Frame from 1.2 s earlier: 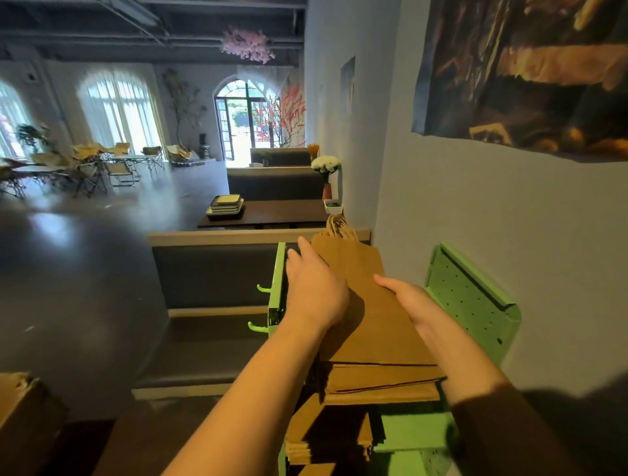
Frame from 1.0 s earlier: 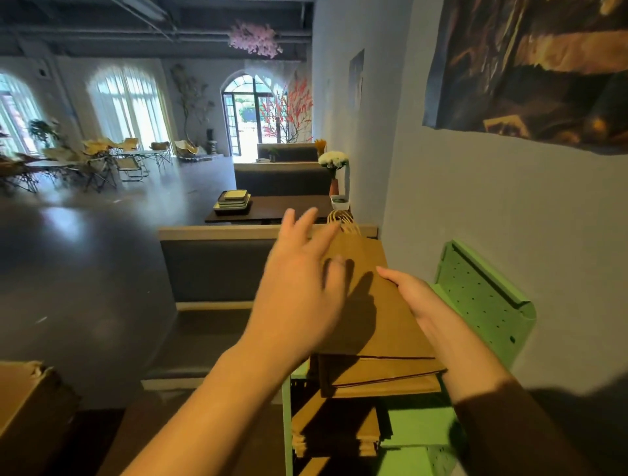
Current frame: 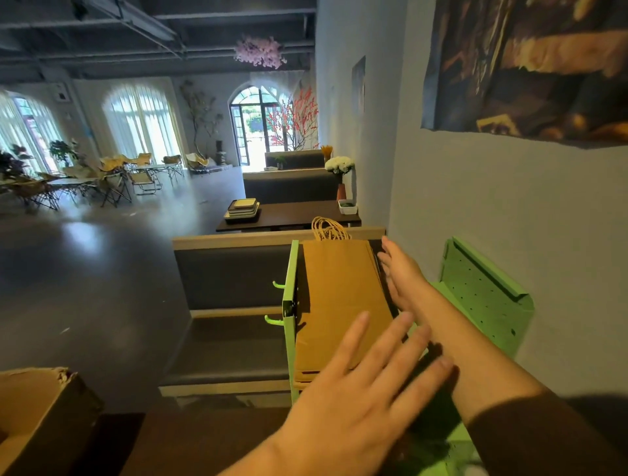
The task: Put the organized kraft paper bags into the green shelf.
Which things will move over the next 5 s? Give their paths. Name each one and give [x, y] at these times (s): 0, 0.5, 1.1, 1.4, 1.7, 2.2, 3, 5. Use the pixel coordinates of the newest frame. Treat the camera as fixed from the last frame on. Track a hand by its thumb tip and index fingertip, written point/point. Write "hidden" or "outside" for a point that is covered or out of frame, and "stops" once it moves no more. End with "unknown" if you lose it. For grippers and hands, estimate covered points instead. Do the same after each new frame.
large stack of kraft paper bags: [341, 306] [339, 304] [339, 295] [336, 293] [337, 286] [341, 299] stops
left hand: [409, 427]/[436, 350] [357, 395]/[406, 349] [365, 371]/[405, 332] [372, 372]/[410, 329] [368, 369]/[401, 323] [373, 378]/[383, 317] [391, 397]/[370, 298] [362, 444]/[372, 378]
right hand: [381, 239]/[373, 246] [357, 230]/[344, 246] [358, 234]/[348, 249] [351, 229]/[343, 251] [357, 234]/[348, 253] [358, 240]/[349, 249] [367, 256]/[369, 256] unknown

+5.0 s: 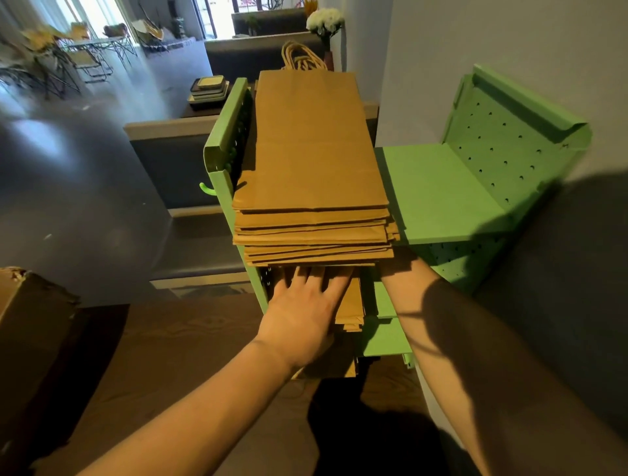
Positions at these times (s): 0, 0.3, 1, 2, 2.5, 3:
left hand: [337, 321]/[350, 257] [339, 328]/[343, 261] [347, 413]/[350, 357] [342, 377]/[339, 314] [335, 374]/[339, 316] [353, 355]/[337, 322]

